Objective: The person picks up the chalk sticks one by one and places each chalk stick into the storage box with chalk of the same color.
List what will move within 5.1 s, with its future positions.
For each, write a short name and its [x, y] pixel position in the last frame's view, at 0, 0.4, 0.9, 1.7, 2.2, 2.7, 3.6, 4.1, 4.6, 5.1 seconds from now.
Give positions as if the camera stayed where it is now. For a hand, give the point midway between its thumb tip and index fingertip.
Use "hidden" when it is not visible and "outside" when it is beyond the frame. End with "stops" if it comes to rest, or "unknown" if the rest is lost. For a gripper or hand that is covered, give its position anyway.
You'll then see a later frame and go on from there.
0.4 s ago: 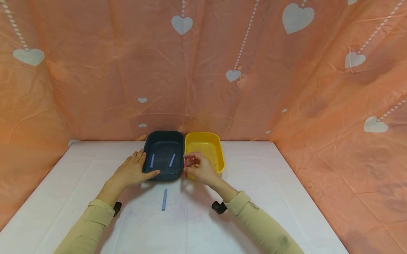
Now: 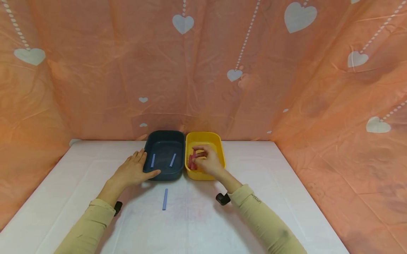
right hand: [191, 155] [197, 152] [198, 152] [197, 158] [196, 159] [197, 157] [191, 153] [179, 163] [170, 178] [164, 193]

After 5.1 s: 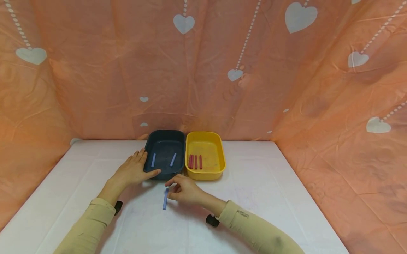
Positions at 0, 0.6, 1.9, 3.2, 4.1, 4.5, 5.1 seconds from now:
blue chalk stick: [165, 199] [166, 199] [163, 198] [168, 185] [168, 160] [163, 157] [160, 159]
right hand: [165, 192] [162, 196] [158, 196] [165, 178] [166, 152] [161, 149] [157, 151]

